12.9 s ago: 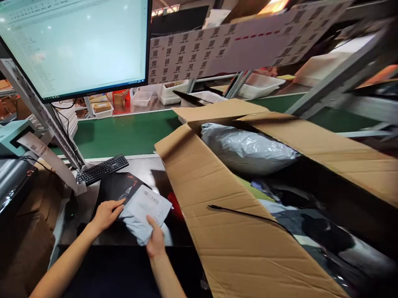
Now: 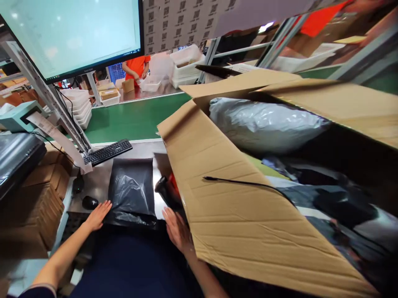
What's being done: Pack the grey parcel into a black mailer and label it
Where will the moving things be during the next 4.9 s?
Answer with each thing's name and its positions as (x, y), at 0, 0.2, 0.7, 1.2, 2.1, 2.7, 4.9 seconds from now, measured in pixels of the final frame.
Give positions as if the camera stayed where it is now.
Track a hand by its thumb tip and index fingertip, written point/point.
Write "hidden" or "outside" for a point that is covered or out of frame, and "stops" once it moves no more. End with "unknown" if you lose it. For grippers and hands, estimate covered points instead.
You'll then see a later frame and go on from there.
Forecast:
left hand: (99, 221)/(112, 204) (99, 219)/(112, 203) (98, 227)/(112, 213) (103, 221)/(109, 223) (107, 206)/(108, 209) (106, 201)/(108, 204) (31, 120)/(36, 121)
right hand: (170, 222)/(160, 209) (163, 216)/(151, 205) (165, 225)/(150, 215) (172, 232)/(154, 221) (163, 206)/(160, 208) (153, 194)/(155, 200) unknown

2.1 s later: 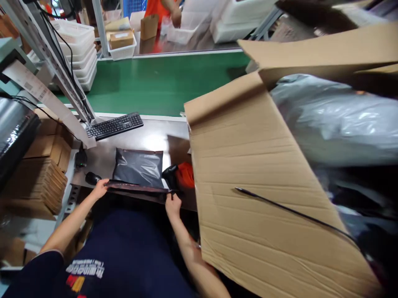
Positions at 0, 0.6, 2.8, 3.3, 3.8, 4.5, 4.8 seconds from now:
white shipping label: (28, 82) (28, 82) (29, 92) (33, 95) (36, 80) (133, 184) (137, 203)
left hand: (110, 184)/(112, 186) (110, 177)/(112, 179) (5, 78)/(14, 80) (5, 80)/(13, 79) (50, 90)/(51, 88) (117, 185)/(116, 187) (132, 201)/(132, 195)
right hand: (168, 192)/(163, 190) (159, 177)/(159, 181) unknown

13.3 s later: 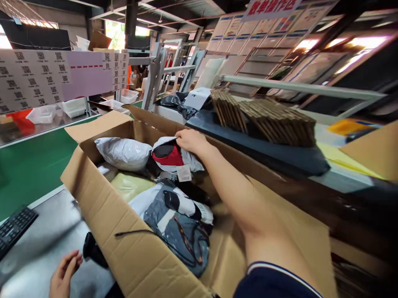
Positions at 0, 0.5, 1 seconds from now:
red and black item in grey bag: (175, 156) (77, 213) (7, 297)
left hand: (75, 257)/(77, 254) (54, 264)/(45, 206) outside

